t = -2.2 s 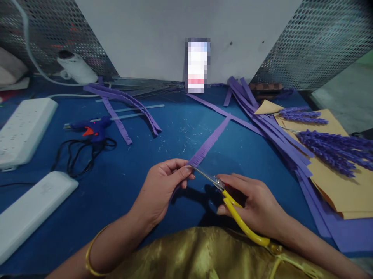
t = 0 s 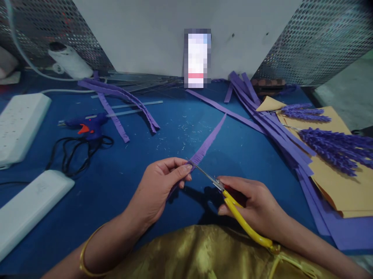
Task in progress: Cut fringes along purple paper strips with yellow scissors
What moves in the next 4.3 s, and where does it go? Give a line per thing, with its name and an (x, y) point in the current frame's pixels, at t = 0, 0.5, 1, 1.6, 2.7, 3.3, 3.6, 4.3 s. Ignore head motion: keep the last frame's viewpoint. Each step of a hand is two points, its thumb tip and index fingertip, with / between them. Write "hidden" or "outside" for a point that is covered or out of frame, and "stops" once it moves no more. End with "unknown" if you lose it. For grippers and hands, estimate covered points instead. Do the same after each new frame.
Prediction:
right hand: (214, 208)/(212, 188) (213, 209)/(212, 184) (215, 209)/(213, 191) (215, 210)/(214, 187) (215, 209)/(218, 201) (215, 206)/(214, 187) (213, 208)/(213, 183) (215, 208)/(214, 188)

